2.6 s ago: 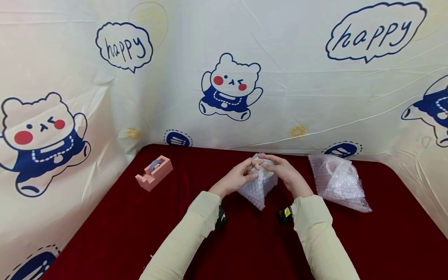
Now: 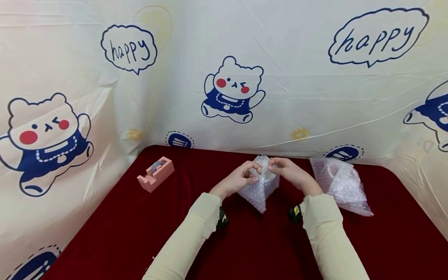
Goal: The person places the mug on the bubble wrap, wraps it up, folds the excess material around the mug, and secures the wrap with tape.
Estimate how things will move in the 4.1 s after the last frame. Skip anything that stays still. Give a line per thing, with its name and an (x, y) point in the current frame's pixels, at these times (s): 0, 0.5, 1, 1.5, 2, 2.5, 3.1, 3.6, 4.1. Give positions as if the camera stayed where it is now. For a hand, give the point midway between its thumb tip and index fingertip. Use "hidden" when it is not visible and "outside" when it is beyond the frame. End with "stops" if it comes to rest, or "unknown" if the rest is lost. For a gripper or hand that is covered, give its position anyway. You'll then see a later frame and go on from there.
left hand: (253, 178) (254, 176) (254, 173) (250, 171) (248, 173) (249, 172) (250, 174) (253, 170) (255, 164)

